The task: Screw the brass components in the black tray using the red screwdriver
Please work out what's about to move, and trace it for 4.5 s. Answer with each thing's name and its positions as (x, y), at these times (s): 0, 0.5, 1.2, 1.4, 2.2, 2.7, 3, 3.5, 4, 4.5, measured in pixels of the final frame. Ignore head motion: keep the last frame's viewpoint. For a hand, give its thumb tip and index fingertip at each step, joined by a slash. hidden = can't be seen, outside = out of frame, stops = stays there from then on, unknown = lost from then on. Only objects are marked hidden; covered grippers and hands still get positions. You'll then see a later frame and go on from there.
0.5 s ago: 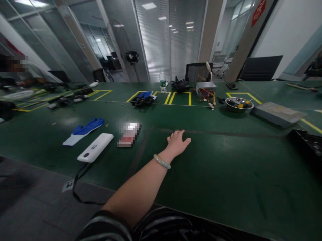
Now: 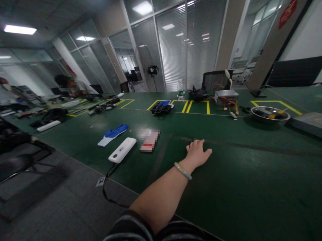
black plastic tray: hidden (303, 197) (228, 170) stops
brass-colored connector board: hidden (226, 175) (226, 175) (226, 175) (222, 175) (222, 174) (221, 173) (238, 153) (252, 153) (236, 166)
left hand: (213, 149)/(205, 140) (211, 144)/(208, 141) (211, 145)/(207, 138) (211, 146)/(205, 138) (223, 154)/(219, 159) (218, 151)/(216, 153) (216, 148)/(213, 149) (214, 145)/(212, 146) (213, 142)/(219, 148) (211, 139)/(217, 146)

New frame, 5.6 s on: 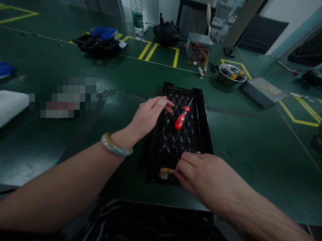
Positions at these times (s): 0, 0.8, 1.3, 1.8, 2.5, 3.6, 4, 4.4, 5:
red and black screwdriver: (182, 118) (182, 118) (182, 118) (182, 118) (184, 122) (246, 103) (246, 104) (255, 108) (243, 118)
brass-colored connector board: (168, 174) (167, 176) (167, 175) (167, 175) (174, 176) stops
left hand: (166, 96)/(173, 106) (166, 97)/(173, 106) (166, 97)/(173, 106) (166, 97)/(174, 107) (166, 97)/(173, 104) (177, 124)/(179, 109) (176, 117)/(174, 110) (177, 120)/(173, 118) (175, 144)/(179, 142)
right hand: (180, 172)/(182, 176) (176, 173)/(176, 176) (176, 173)/(176, 175) (177, 172)/(174, 176) (189, 125)/(175, 116) (265, 100)/(256, 93) (269, 101)/(257, 95) (280, 104)/(264, 98) (256, 117)/(249, 105)

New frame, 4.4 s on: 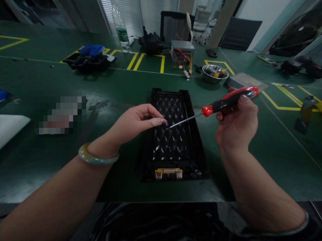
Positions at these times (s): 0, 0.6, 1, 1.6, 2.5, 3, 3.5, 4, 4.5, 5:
red and black screwdriver: (229, 101) (218, 111) (216, 113) (219, 114) (218, 124) (199, 130) (210, 135) (194, 137) (195, 140) (198, 140)
left hand: (164, 121)/(161, 120) (165, 143)/(169, 140) (160, 157)/(163, 159) (157, 164)/(156, 169) (159, 161)/(154, 165) (156, 161)/(153, 165) stops
right hand: (244, 96)/(233, 92) (224, 109)/(218, 99) (221, 109)/(216, 101) (221, 113)/(218, 103) (224, 128)/(220, 110) (182, 148)/(196, 109) (187, 153)/(205, 108) (189, 168)/(186, 107) (180, 177)/(184, 117) (181, 163)/(182, 110)

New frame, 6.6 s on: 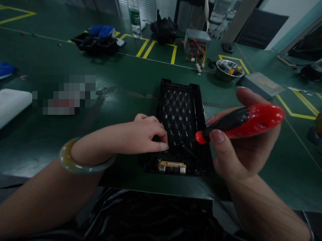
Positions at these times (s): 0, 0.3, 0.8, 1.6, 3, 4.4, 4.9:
red and black screwdriver: hidden (243, 119) (271, 110) (294, 123) (305, 118) hidden hidden
left hand: (166, 148)/(164, 150) (168, 143)/(173, 144) (176, 148)/(175, 149) (178, 144)/(177, 147) (184, 157)/(185, 162) (183, 158)/(185, 161) (181, 158)/(185, 161)

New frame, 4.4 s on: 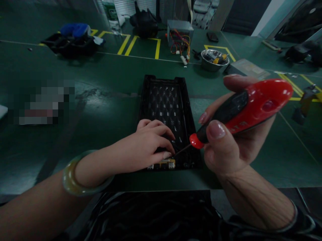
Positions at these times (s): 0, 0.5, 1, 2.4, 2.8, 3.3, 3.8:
red and black screwdriver: hidden hidden (227, 109) (258, 87) (253, 90) (249, 91) (255, 89)
left hand: (170, 154)/(173, 156) (169, 154)/(173, 156) (170, 155)/(174, 157) (171, 144)/(175, 140) (176, 149)/(177, 147) (178, 156)/(177, 148) (178, 151)/(174, 141)

